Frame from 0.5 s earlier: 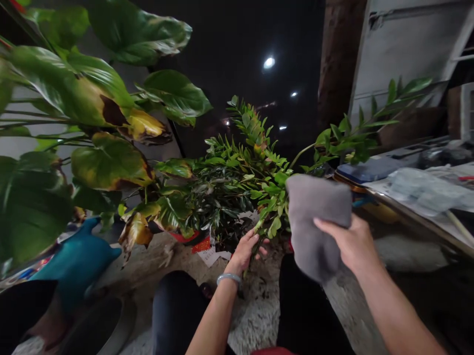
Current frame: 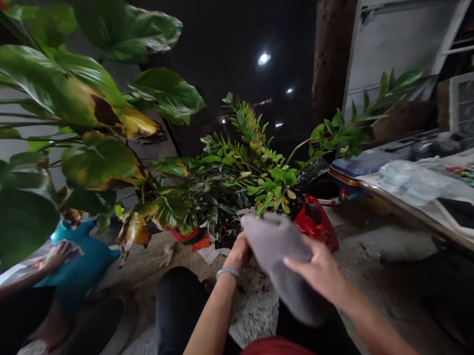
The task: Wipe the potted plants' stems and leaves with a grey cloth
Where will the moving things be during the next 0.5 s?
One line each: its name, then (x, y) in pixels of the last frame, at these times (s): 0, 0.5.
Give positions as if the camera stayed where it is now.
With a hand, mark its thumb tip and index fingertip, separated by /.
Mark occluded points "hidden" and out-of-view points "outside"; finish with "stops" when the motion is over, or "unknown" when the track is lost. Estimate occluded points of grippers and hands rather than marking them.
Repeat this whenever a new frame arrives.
grey cloth with yellow backing: (285, 262) (301, 256)
right hand: (285, 254)/(280, 242) (296, 245)/(287, 231)

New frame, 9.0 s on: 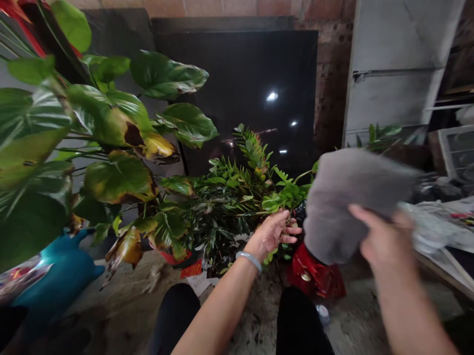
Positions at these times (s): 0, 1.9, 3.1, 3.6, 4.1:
grey cloth with yellow backing: (348, 202) (288, 320) stops
clear plastic cup: hidden hidden (330, 211) (235, 210) (236, 193)
left hand: (293, 215)/(291, 214) (252, 264)/(252, 264) (255, 261)/(253, 259) (218, 207)/(221, 205) (230, 194)/(227, 196)
right hand: (344, 204)/(351, 194) (349, 328)/(337, 319) (331, 214)/(333, 197) (230, 209)/(231, 197) (229, 193)/(227, 187)

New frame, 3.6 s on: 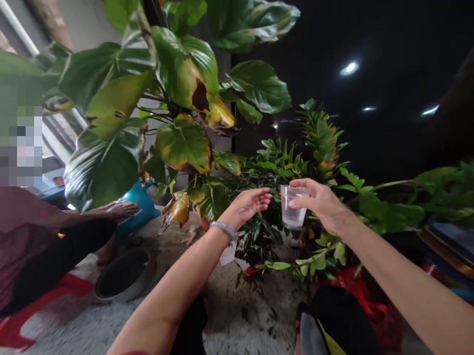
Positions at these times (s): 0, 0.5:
clear plastic cup: (293, 206) (291, 184)
left hand: (267, 194)/(272, 193) (280, 182)/(277, 184)
right hand: (288, 203)/(289, 188) (283, 182)/(281, 173)

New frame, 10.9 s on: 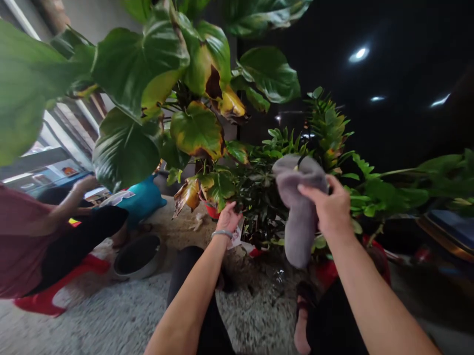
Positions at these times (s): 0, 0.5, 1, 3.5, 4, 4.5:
grey cloth with yellow backing: (298, 202) (317, 187) (306, 187) (262, 191) (297, 198) (307, 197)
left hand: (236, 203)/(236, 199) (260, 214)/(259, 210) (256, 220)/(255, 212) (252, 223)/(248, 218) (254, 218)/(249, 219) (255, 220)/(248, 218)
right hand: (298, 187)/(306, 182) (320, 176)/(331, 173) (309, 177)/(319, 175) (260, 190)/(264, 176) (295, 190)/(308, 183) (311, 193)/(322, 187)

